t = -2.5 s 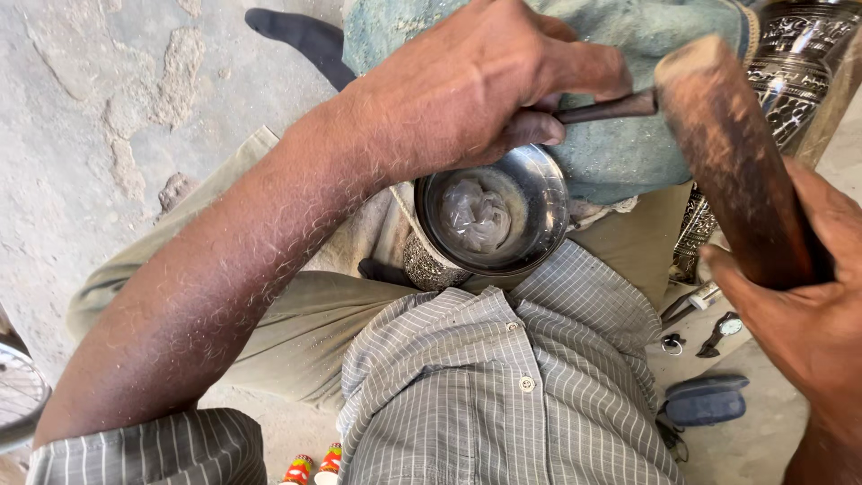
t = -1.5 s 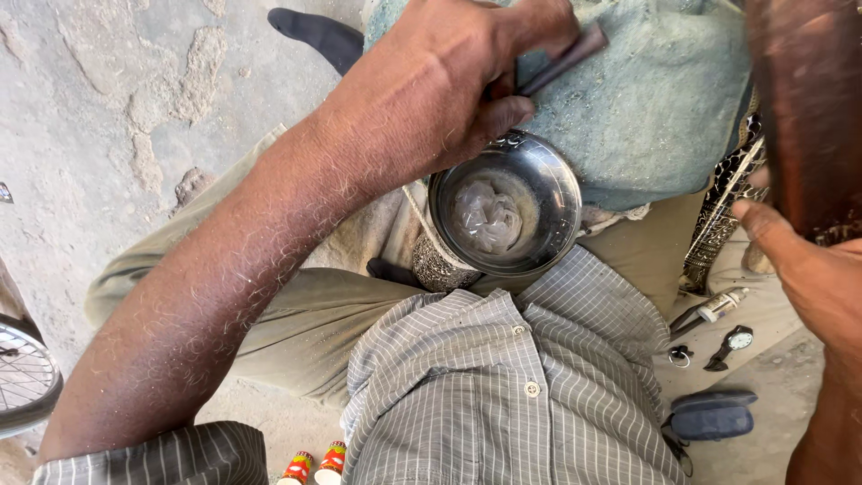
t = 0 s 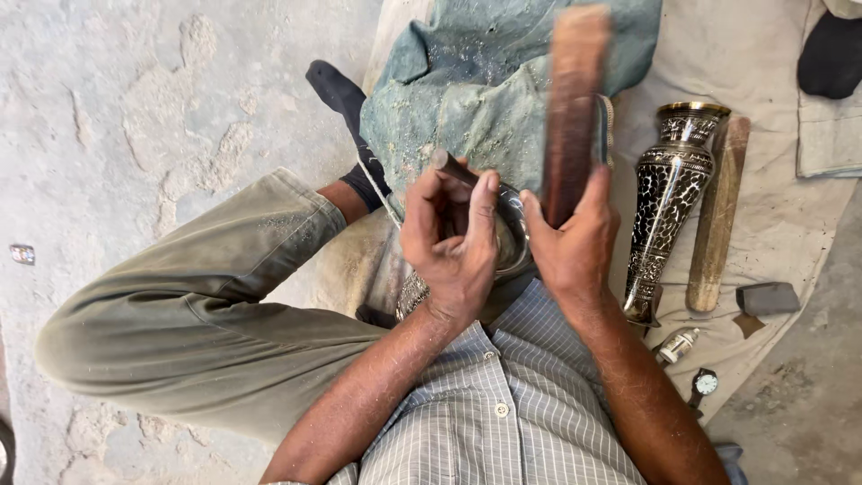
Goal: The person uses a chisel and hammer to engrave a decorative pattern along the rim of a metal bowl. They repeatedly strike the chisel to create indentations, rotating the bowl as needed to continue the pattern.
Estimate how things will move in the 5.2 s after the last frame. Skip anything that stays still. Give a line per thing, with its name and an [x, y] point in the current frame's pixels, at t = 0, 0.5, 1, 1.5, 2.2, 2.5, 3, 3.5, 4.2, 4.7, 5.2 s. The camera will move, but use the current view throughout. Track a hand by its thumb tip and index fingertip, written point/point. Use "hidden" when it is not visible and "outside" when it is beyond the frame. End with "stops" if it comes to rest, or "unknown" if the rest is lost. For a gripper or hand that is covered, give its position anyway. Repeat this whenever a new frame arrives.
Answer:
dark metal chisel: [469, 179] [427, 140] [461, 130] [521, 148] [543, 174] [539, 168] [529, 170] [525, 166] [528, 170] stops
wooden mallet stick: [571, 135] [671, 172] [627, 129] [678, 210] [740, 238] [752, 256] [728, 264] [691, 271] [747, 278] [671, 277] [746, 291]
engraved metal vase with bowl-shaped mouth: [496, 242] [477, 220] [482, 222] [477, 221] [470, 220] [465, 219] [459, 216] stops
left hand: [481, 180]/[451, 160] [453, 148]/[426, 131] [476, 154]/[463, 122] [520, 173]/[533, 127] [538, 194]/[578, 156] [536, 189]/[572, 155] [525, 187]/[566, 153] [519, 184]/[567, 153] [520, 187]/[569, 162] stops
right hand: [524, 193]/[568, 160] [605, 198]/[650, 160] [571, 157]/[596, 121] [651, 195]/[650, 202] [651, 303]/[682, 267] [660, 313]/[695, 286] [676, 312]/[717, 278] [668, 308]/[709, 289] [663, 312]/[703, 292] [655, 301]/[685, 308] [659, 313]/[700, 297]

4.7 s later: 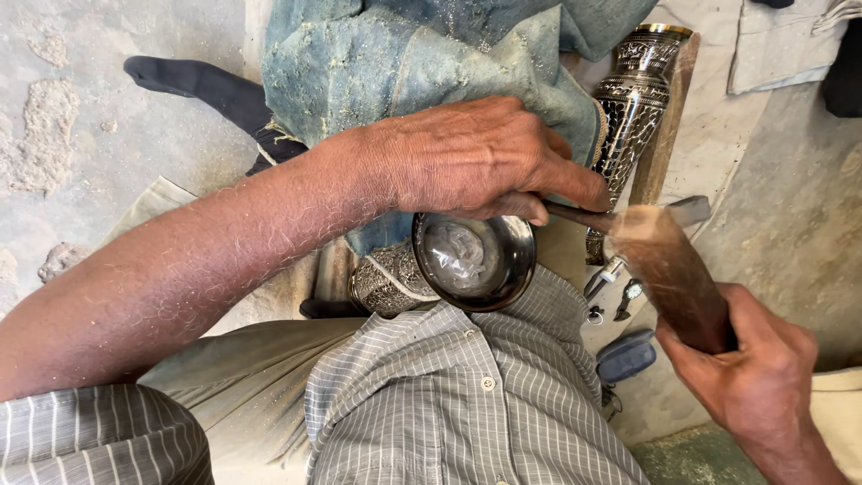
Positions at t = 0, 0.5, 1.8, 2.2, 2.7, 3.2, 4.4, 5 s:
dark metal chisel: [556, 210] [558, 209] [548, 174] [548, 176] [546, 185] [547, 190] [548, 192] [540, 169]
wooden mallet stick: [677, 286] [748, 299] [767, 210] [763, 235] [675, 239] [743, 248] [743, 273] [736, 215]
left hand: [549, 231]/[605, 196] [550, 231]/[609, 197] [546, 201]/[574, 151] [544, 204]/[577, 154] [539, 212]/[592, 161] [546, 217]/[595, 169] [537, 209]/[600, 171] [535, 189]/[569, 138]
right hand: [661, 310]/[693, 320] [660, 315]/[701, 301] [679, 292]/[709, 277] [666, 296]/[700, 264] [655, 298]/[693, 273] [648, 299]/[681, 276] [640, 298]/[675, 282] [674, 266]/[695, 242]

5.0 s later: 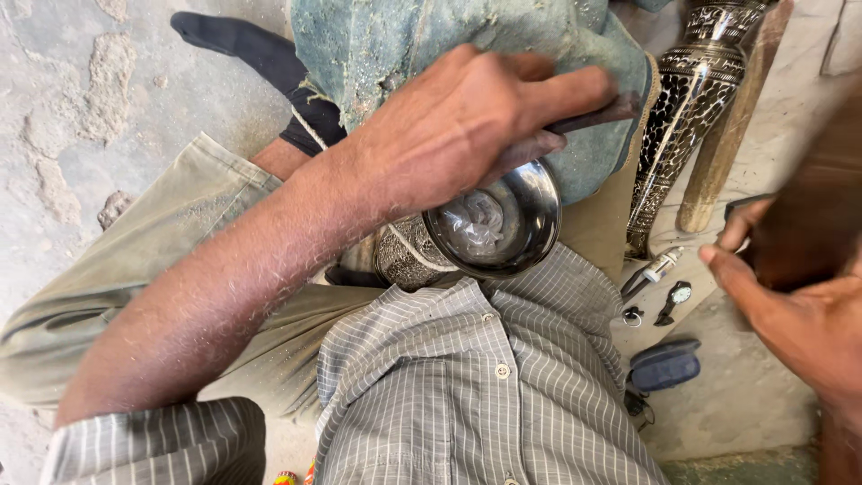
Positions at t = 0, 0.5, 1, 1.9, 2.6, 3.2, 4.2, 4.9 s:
dark metal chisel: [568, 123] [567, 118] [564, 121] [561, 130] [562, 132] [562, 111] [550, 117] [550, 120]
wooden mallet stick: [815, 202] [807, 145] [780, 155] [755, 166] [800, 229] [746, 123] [754, 147] [782, 175]
left hand: [561, 148]/[605, 84] [552, 144]/[598, 80] [555, 150]/[602, 86] [553, 159]/[613, 103] [552, 158]/[620, 102] [544, 133]/[581, 82] [532, 143]/[579, 86] [531, 152]/[586, 82]
right hand: [726, 259]/[757, 232] [762, 229]/[785, 199] [731, 227]/[758, 215] [729, 235]/[752, 212] [725, 224]/[746, 204] [739, 211]/[737, 211] [751, 219]/[754, 205] [719, 208]/[748, 167]

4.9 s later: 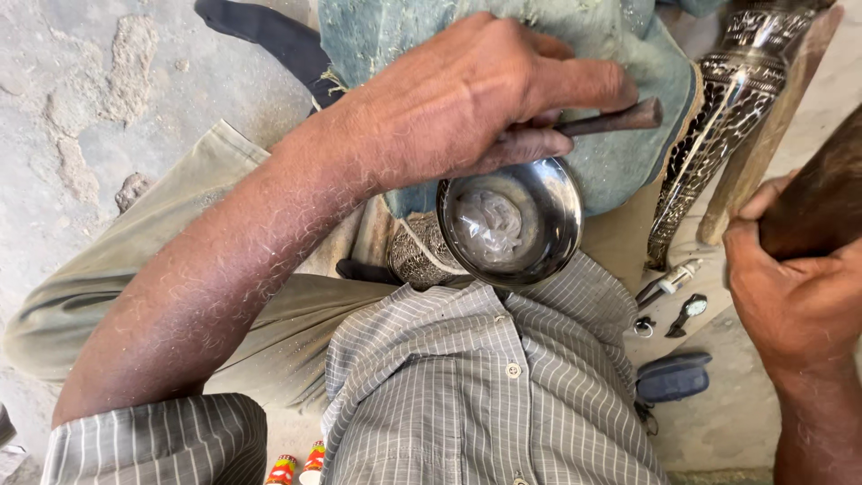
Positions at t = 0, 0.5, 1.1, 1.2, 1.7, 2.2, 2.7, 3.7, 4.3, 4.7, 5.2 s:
dark metal chisel: [579, 127] [578, 134] [575, 140] [578, 138] [548, 93] [565, 110] [565, 119] [561, 131] [559, 138] [523, 109] [537, 120]
wooden mallet stick: [822, 195] [739, 176] [739, 182] [816, 225] [772, 297] [787, 157] [735, 147] [759, 187] [751, 210] [737, 144] [727, 118]
engraved metal vase with bowl-shaped mouth: [498, 226] [498, 228] [495, 229] [498, 227] [506, 228] [523, 240] [517, 242] [509, 242] [506, 243] [511, 247] [520, 250]
left hand: [557, 158]/[622, 88] [568, 165]/[645, 98] [554, 169]/[622, 109] [562, 168]/[638, 110] [539, 119]/[547, 65] [555, 132]/[575, 77] [541, 145]/[575, 86] [540, 155]/[593, 93] [539, 158]/[584, 105] [509, 147]/[524, 88] [528, 152]/[543, 92]
right hand: [749, 226]/[785, 185] [739, 224]/[788, 191] [728, 238]/[761, 211] [731, 231]/[759, 216] [757, 223]/[765, 227] [701, 212]/[732, 145] [693, 206]/[712, 150] [689, 240]/[696, 204] [682, 234]/[693, 207] [681, 196]/[696, 174] [678, 175]/[689, 144]

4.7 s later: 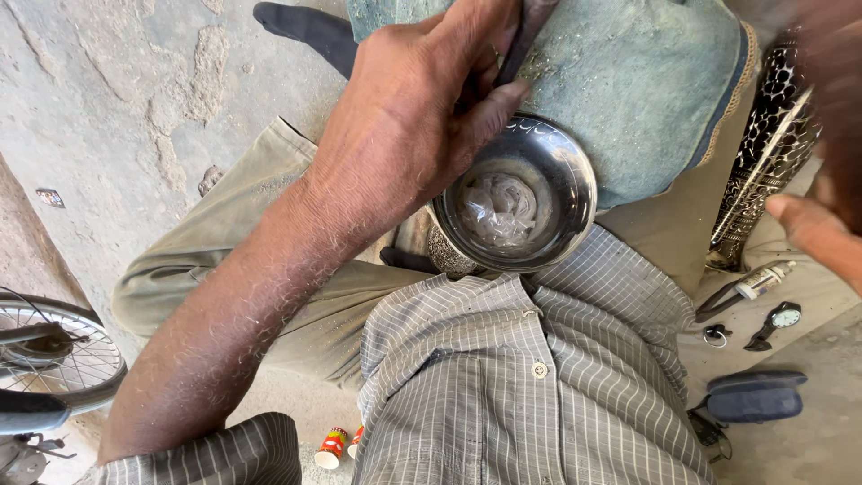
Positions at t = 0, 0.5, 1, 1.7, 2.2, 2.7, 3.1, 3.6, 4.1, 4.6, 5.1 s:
dark metal chisel: [516, 57] [528, 66] [532, 75] [538, 83] [536, 86] [536, 88] [499, 68] [507, 82] [513, 86] [515, 90] [518, 77]
wooden mallet stick: [835, 108] [819, 77] [783, 96] [757, 115] [832, 157] [739, 136] [748, 107] [720, 111] [766, 93] [818, 80] [718, 107]
left hand: [508, 100]/[512, 32] [525, 103]/[528, 32] [517, 109]/[531, 45] [521, 113]/[554, 38] [517, 117]/[553, 42] [518, 110]/[554, 42] [502, 108]/[478, 62] [507, 110]/[501, 60] [510, 125]/[513, 67] [508, 122]/[526, 51] [505, 125]/[530, 41]
right hand: [757, 173]/[780, 148] [753, 148]/[770, 111] [758, 165]/[767, 126] [746, 175]/[754, 134] [740, 181]/[746, 139] [749, 198]/[754, 158] [746, 185]/[745, 144] [755, 177]/[748, 134] [735, 182]/[751, 133] [715, 202]/[749, 136] [723, 200]/[757, 150]

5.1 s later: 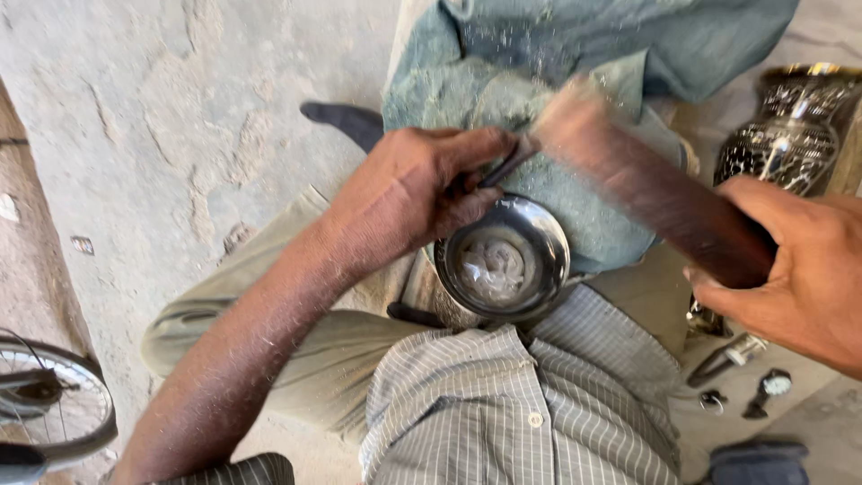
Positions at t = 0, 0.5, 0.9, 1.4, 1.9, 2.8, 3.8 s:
dark metal chisel: [504, 167] [501, 165] [543, 158] [573, 189] [566, 200] [554, 189] [542, 166]
wooden mallet stick: [663, 191] [667, 181] [766, 210] [844, 302] [767, 278] [860, 237] [831, 231]
left hand: [495, 200]/[512, 143] [489, 196]/[513, 137] [539, 189]/[558, 139] [565, 216]/[624, 169] [555, 221]/[605, 181] [547, 215]/[603, 170] [538, 190]/[568, 133]
right hand: [675, 264]/[695, 225] [680, 263]/[706, 225] [689, 281]/[712, 249] [713, 351]/[748, 333] [756, 332]/[806, 324] [764, 298]/[782, 283] [773, 259]/[791, 231]

